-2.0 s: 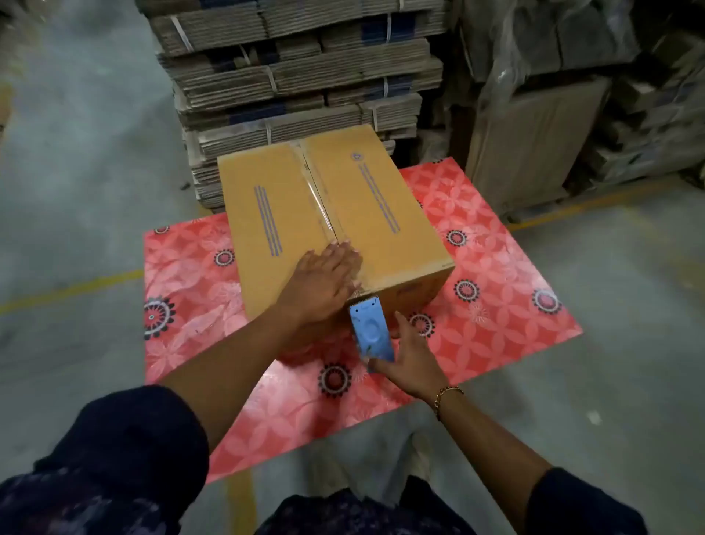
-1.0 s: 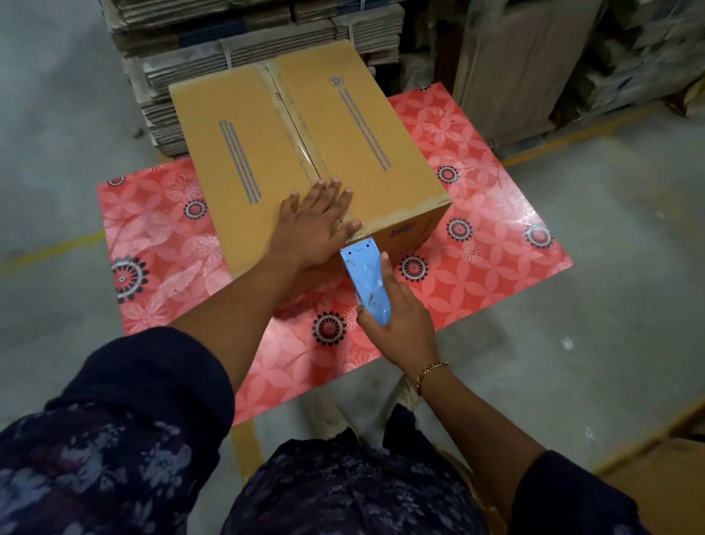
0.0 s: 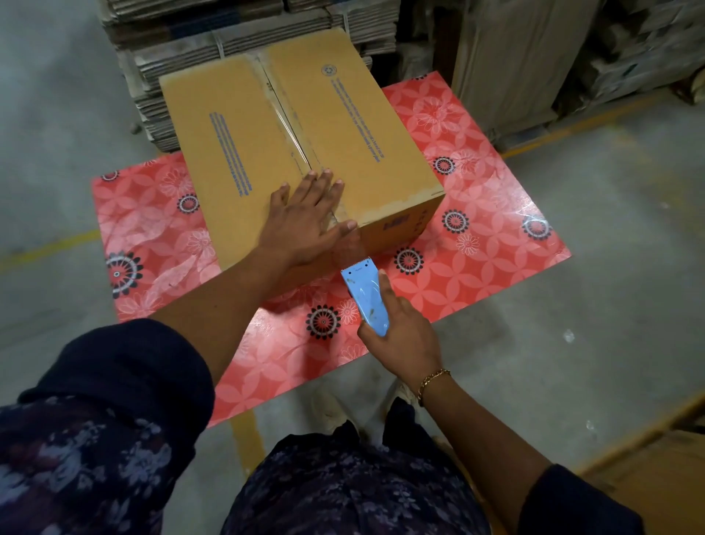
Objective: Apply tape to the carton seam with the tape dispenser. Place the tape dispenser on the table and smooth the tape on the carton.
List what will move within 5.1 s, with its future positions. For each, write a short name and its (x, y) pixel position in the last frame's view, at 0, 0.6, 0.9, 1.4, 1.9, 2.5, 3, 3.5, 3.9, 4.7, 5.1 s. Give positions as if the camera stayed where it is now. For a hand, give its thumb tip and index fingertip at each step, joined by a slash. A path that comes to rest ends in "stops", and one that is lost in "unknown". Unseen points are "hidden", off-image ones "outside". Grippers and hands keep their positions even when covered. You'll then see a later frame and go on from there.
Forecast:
blue tape dispenser with tape roll: (367, 298) (370, 303) (367, 300) (370, 296) (387, 345) (373, 310) (365, 313) stops
left hand: (352, 219)/(339, 179) (344, 250)/(339, 202) (347, 251)/(340, 205) (345, 251)/(340, 207) (345, 243)/(340, 201) (342, 245)/(339, 200) (344, 246)/(340, 200) (336, 230)/(333, 186) (335, 222)/(328, 180) (337, 235)/(338, 242) (332, 229)/(337, 244)
right hand: (365, 323)/(386, 269) (366, 326)/(389, 271) (360, 316)/(386, 266) (352, 297)/(374, 280) (383, 340)/(395, 331) (378, 304)/(373, 310) (399, 293)/(408, 289) (348, 232)/(355, 240) (350, 229)/(353, 231) (347, 225)/(351, 228) (344, 217)/(346, 225)

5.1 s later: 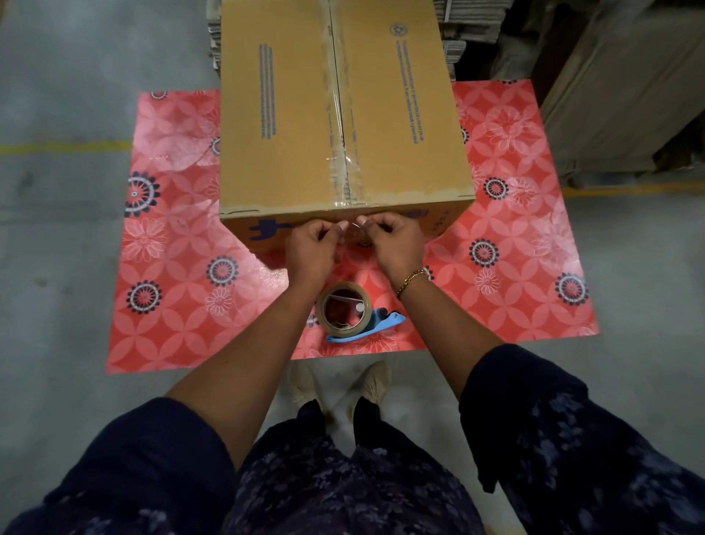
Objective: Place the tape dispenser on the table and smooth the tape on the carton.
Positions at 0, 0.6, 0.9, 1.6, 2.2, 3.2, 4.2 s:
left hand: (343, 221)/(343, 239) (343, 220)/(343, 241) (339, 225)/(333, 245) (340, 209)/(333, 173) (335, 222)/(329, 173) (339, 223)/(321, 165) (326, 306)/(312, 313)
right hand: (357, 214)/(357, 223) (373, 216)/(387, 230) (353, 211)/(354, 175) (370, 216)/(354, 177) (364, 216)/(362, 174) (363, 221)/(368, 167) (410, 291)/(414, 301)

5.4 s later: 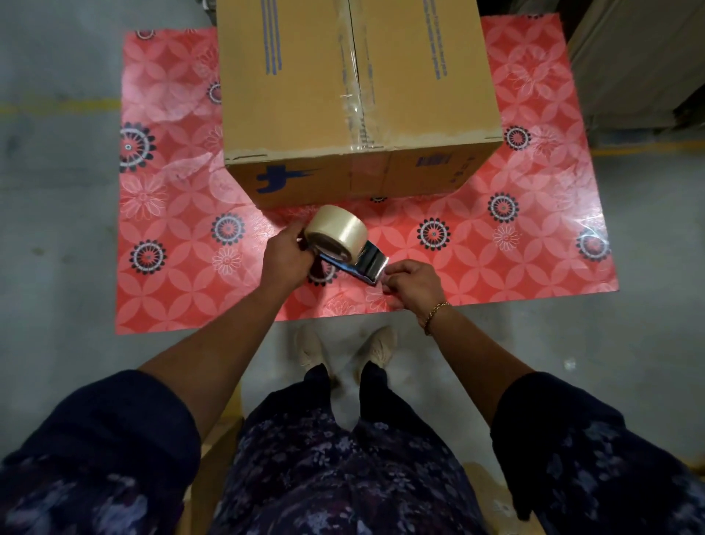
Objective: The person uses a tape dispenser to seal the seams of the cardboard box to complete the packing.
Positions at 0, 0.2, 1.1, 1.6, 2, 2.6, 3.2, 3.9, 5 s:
left hand: (310, 251)/(311, 237) (310, 253)/(301, 234) (351, 296)/(339, 274) (365, 285)/(345, 274) (356, 288)/(343, 276) (364, 283)/(345, 277) (367, 277)/(347, 277) (367, 281)/(346, 278) (377, 316)/(375, 303)
right hand: (387, 283)/(385, 275) (391, 281)/(386, 274) (371, 269)/(380, 275) (373, 267)/(379, 272) (371, 267)/(373, 274) (371, 267)/(371, 271) (379, 273)/(380, 275) (386, 279)/(393, 284) (390, 294)/(392, 303)

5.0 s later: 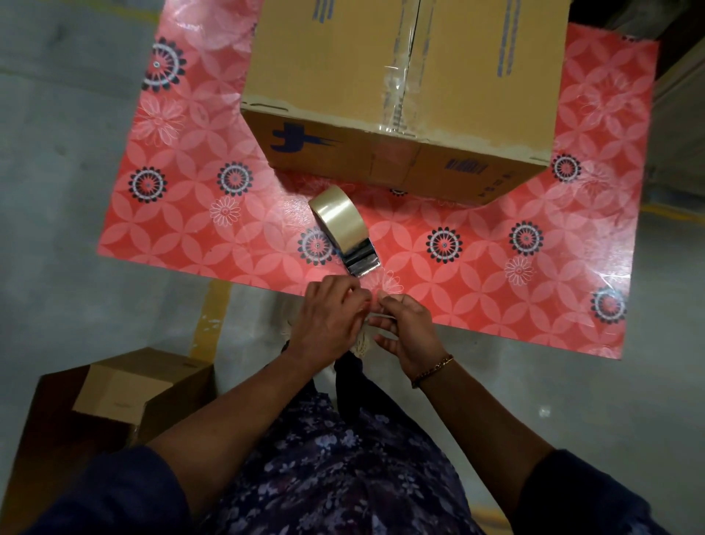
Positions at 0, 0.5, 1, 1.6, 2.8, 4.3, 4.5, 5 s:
left hand: (361, 311)/(362, 298) (361, 300)/(360, 298) (364, 304)/(364, 303) (363, 305)/(363, 303) (366, 284)/(358, 288) (359, 291)/(368, 290) (342, 295)/(347, 288) (366, 270)/(353, 266)
right hand: (379, 293)/(379, 303) (388, 285)/(390, 287) (399, 295)/(398, 271) (391, 280)/(382, 277) (391, 272)/(390, 278) (387, 283)/(374, 287) (385, 274)/(380, 283) (390, 285)/(385, 274)

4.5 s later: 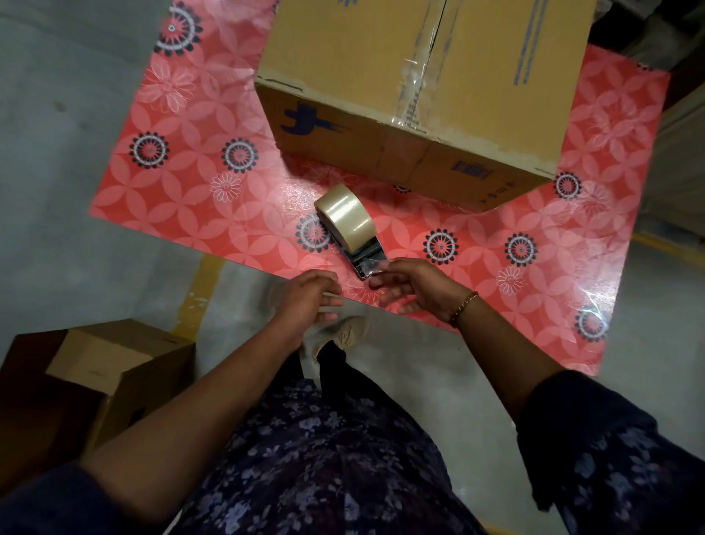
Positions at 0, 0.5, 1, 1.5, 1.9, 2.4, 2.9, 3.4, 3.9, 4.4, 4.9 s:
blue tape dispenser with tape roll: (349, 227) (349, 226) (350, 228) (350, 227) (350, 228) (351, 224) (351, 223) (351, 224) (351, 226) (376, 231) (523, 261)
left hand: (334, 284)/(340, 277) (361, 261)/(348, 256) (359, 264)/(346, 255) (357, 273)/(363, 285) (364, 285)/(366, 284) (348, 286)/(351, 284) (348, 277)/(350, 280) (348, 282)/(355, 282) (333, 223)/(349, 239) (370, 225)/(385, 240) (527, 261)/(523, 273)
right hand: (379, 267)/(373, 276) (382, 279)/(379, 268) (404, 252)/(399, 245) (378, 279)/(375, 284) (383, 283)/(382, 284) (369, 280)/(367, 279) (367, 283)/(365, 281) (388, 279)/(377, 277) (375, 214)/(363, 219) (397, 226)/(375, 225) (539, 263)/(513, 255)

